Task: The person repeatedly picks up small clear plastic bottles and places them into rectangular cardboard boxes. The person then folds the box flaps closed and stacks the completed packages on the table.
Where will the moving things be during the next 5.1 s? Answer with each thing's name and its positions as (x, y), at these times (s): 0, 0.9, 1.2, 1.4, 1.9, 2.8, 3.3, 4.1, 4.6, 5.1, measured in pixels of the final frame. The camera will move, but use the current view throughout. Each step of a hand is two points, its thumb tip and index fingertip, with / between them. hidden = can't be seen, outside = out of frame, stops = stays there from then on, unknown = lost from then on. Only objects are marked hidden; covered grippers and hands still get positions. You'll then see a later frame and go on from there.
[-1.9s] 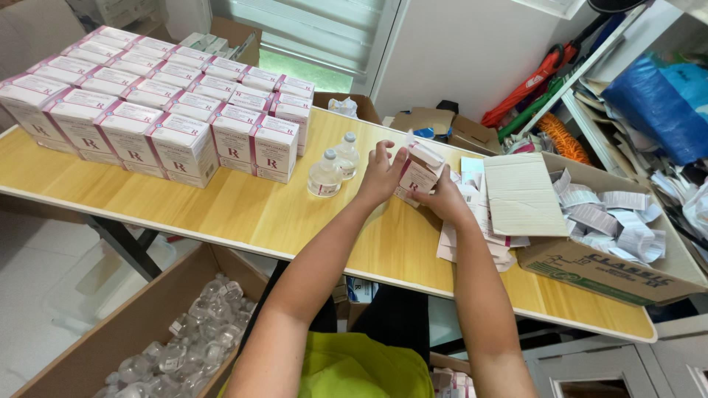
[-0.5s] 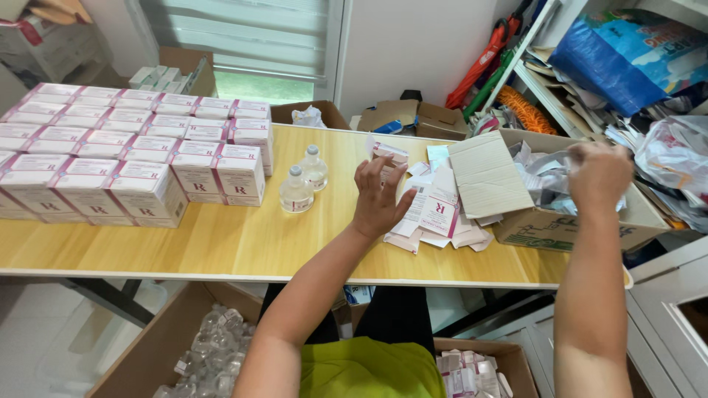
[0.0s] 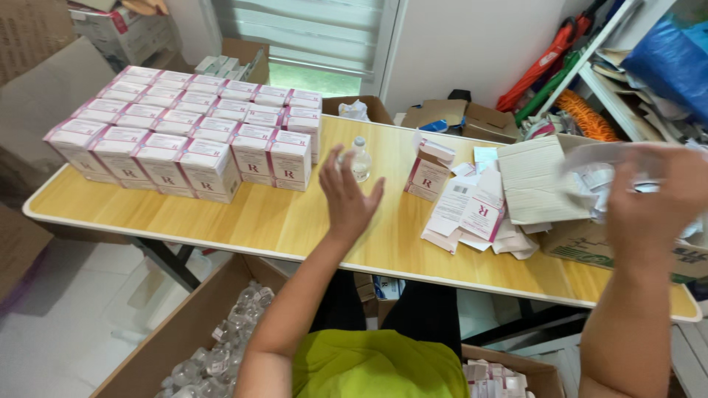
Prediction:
white and pink medicine carton: (429, 170) (429, 170) (429, 170) (429, 170) (429, 170) (429, 170) (415, 162) (409, 147) (402, 138) (402, 142)
small clear bottle: (338, 172) (358, 202) (354, 195) (357, 191) (361, 190) (424, 155) (449, 141) (457, 144) (453, 144) (440, 146)
folded paper leaflet: (603, 160) (377, 196) (372, 199) (369, 205) (359, 203) (406, 162) (432, 147) (443, 148) (430, 146) (422, 148)
left hand: (383, 182)/(354, 152) (369, 220)/(353, 187) (366, 213)/(336, 170) (360, 215)/(339, 170) (353, 210)/(343, 174) (399, 196)/(379, 153) (424, 177)/(401, 133) (414, 183)/(411, 127) (400, 157)/(406, 125) (410, 171)/(412, 132)
right hand: (615, 163)/(619, 158) (379, 194)/(383, 189) (367, 205)/(371, 187) (357, 214)/(366, 174) (355, 211)/(367, 179) (416, 177)/(419, 146) (451, 159)/(444, 134) (460, 159)/(449, 130) (435, 166)/(456, 131) (424, 166)/(443, 131)

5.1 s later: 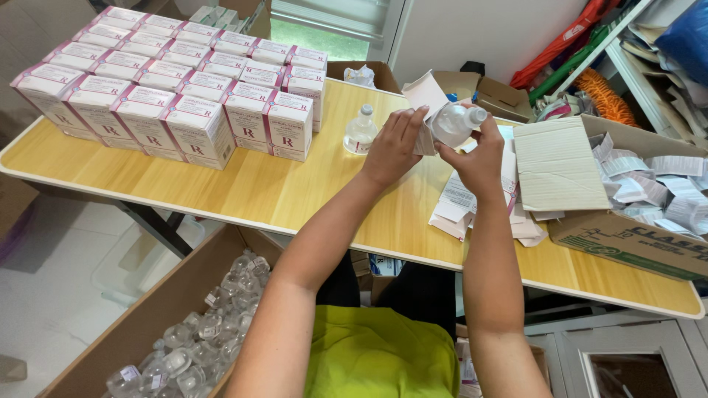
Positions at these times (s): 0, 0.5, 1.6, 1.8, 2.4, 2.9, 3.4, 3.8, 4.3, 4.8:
white and pink medicine carton: (423, 117) (419, 125) (408, 124) (410, 118) (406, 122) (407, 121) (418, 116) (418, 114) (417, 118) (410, 118)
small clear bottle: (456, 124) (447, 129) (445, 141) (442, 141) (444, 136) (443, 140) (456, 134) (451, 137) (447, 143) (448, 144)
folded paper leaflet: (435, 125) (425, 133) (424, 136) (421, 137) (432, 125) (424, 131) (434, 127) (431, 128) (429, 138) (427, 139)
left hand: (419, 148)/(425, 106) (428, 155)/(424, 111) (405, 142)/(414, 106) (400, 133)/(409, 101) (410, 148)/(415, 104) (408, 134)/(413, 106) (415, 146)/(417, 107) (419, 146)/(421, 106) (413, 150)/(426, 119) (414, 143)/(423, 114)
right hand: (435, 144)/(459, 107) (427, 153)/(454, 116) (424, 160)/(447, 123) (419, 159)/(444, 124) (430, 145)/(451, 116) (419, 159)/(448, 118) (427, 150)/(460, 116) (423, 152)/(457, 118) (424, 160)/(442, 121) (421, 162)/(442, 124)

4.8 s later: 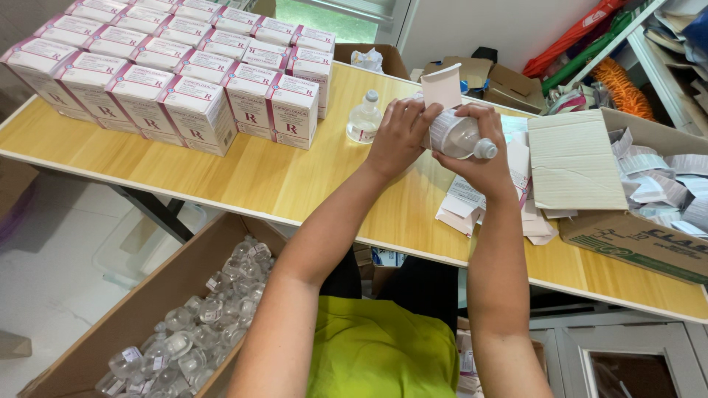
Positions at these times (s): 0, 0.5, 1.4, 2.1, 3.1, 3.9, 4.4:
white and pink medicine carton: (431, 111) (434, 116) (434, 127) (438, 132) (440, 131) (445, 130) (447, 128)
small clear bottle: (462, 137) (465, 135) (457, 143) (451, 147) (443, 137) stops
folded paper leaflet: (441, 130) (443, 130) (436, 135) (432, 144) hidden hidden hidden
left hand: (426, 135)/(438, 104) (428, 143)/(440, 106) (431, 159)/(439, 109) (430, 165)/(444, 112) (424, 158)/(443, 113) (427, 160)/(445, 114) (427, 153)/(446, 113)
right hand: (433, 155)/(458, 115) (435, 151)/(457, 112) (433, 163)/(450, 123) (428, 166)/(439, 131) (441, 147)/(450, 125) (440, 150)/(456, 130) (443, 151)/(448, 129)

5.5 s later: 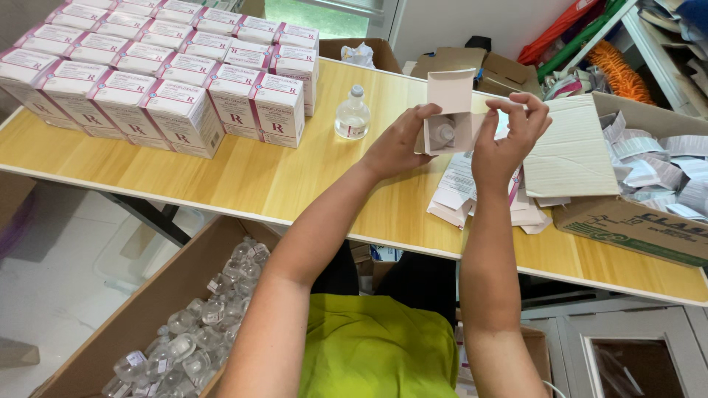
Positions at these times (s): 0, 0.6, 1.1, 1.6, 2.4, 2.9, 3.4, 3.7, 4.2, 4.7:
white and pink medicine carton: (447, 128) (439, 130) (445, 147) (439, 149) (229, 148) (237, 130) (239, 125) stops
left hand: (432, 157)/(438, 109) (436, 148)/(440, 106) (432, 164)/(429, 114) (429, 163)/(426, 112) (232, 168)/(226, 129) (236, 142)/(235, 108) (319, 171)/(312, 142) (328, 215)/(336, 204) (265, 224)/(268, 205) (424, 178)/(426, 163)
right hand: (489, 111)/(487, 106) (478, 103)/(467, 105) (488, 105)/(491, 98) (438, 152)/(438, 140) (378, 198)/(374, 143) (383, 189)/(376, 154) (449, 148)/(448, 134) (362, 173)/(355, 161) (357, 172)/(351, 162) (469, 174)/(480, 138)

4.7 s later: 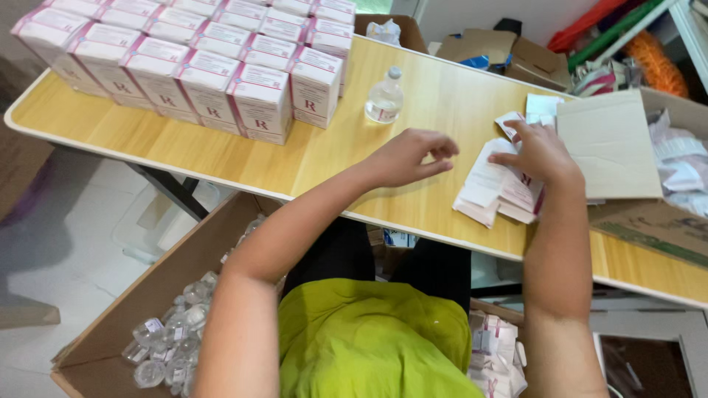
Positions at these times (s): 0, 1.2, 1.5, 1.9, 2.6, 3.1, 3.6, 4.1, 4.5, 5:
white and pink medicine carton: (524, 180) (489, 114) (498, 125) (489, 123) (471, 142) (474, 121) stops
folded paper leaflet: hidden hidden hidden hidden hidden hidden (676, 164) outside (496, 133) (410, 146)
left hand: (449, 169)/(451, 153) (495, 145)/(470, 81) (488, 146)/(484, 95) (490, 147)/(481, 90) (449, 102)/(469, 122) (462, 105)/(441, 74) (467, 113)/(450, 76) (458, 113)/(444, 76) (405, 78)/(378, 39) (389, 108)/(369, 84)
right hand: (491, 166)/(505, 130) (501, 117)/(506, 99) (542, 117)/(535, 95) (501, 133)/(495, 120) (472, 164)/(494, 108) (480, 160)/(516, 91) (655, 170)/(654, 164) outside (518, 136)/(527, 135) (427, 152)/(429, 152)

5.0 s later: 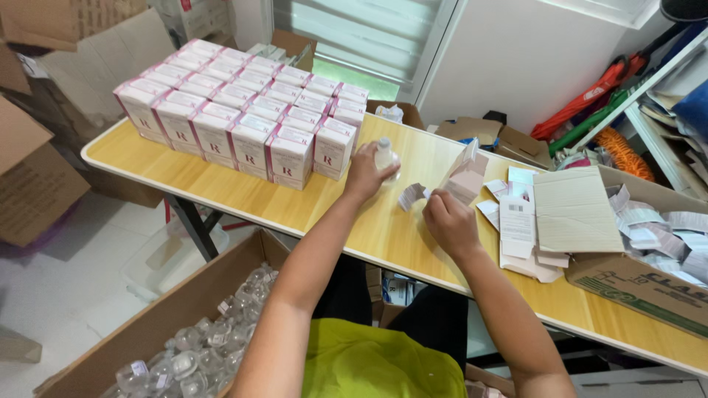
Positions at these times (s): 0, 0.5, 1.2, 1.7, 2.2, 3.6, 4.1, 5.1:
small clear bottle: (386, 161) (406, 182) (400, 192) (413, 191) (424, 191) (499, 170) (488, 179) (478, 189)
white and pink medicine carton: (464, 177) (464, 177) (464, 177) (464, 177) (464, 177) (461, 194) (466, 183) (463, 189)
folded paper leaflet: (414, 196) (410, 203) (412, 202) (409, 205) (410, 199) (480, 161) (464, 180) (467, 190)
left hand: (397, 166)/(381, 146) (416, 188)/(407, 167) (418, 190)/(407, 181) (419, 177)/(398, 158) (404, 158)/(402, 152) (466, 217)/(467, 162) (464, 211)/(466, 154) (456, 209)/(476, 163)
right hand: (428, 202)/(429, 201) (420, 213)/(417, 210) (420, 210)/(422, 194) (395, 216)/(427, 180) (408, 209)/(426, 177) (485, 190)/(507, 151) (468, 201)/(492, 160) (457, 208)/(473, 168)

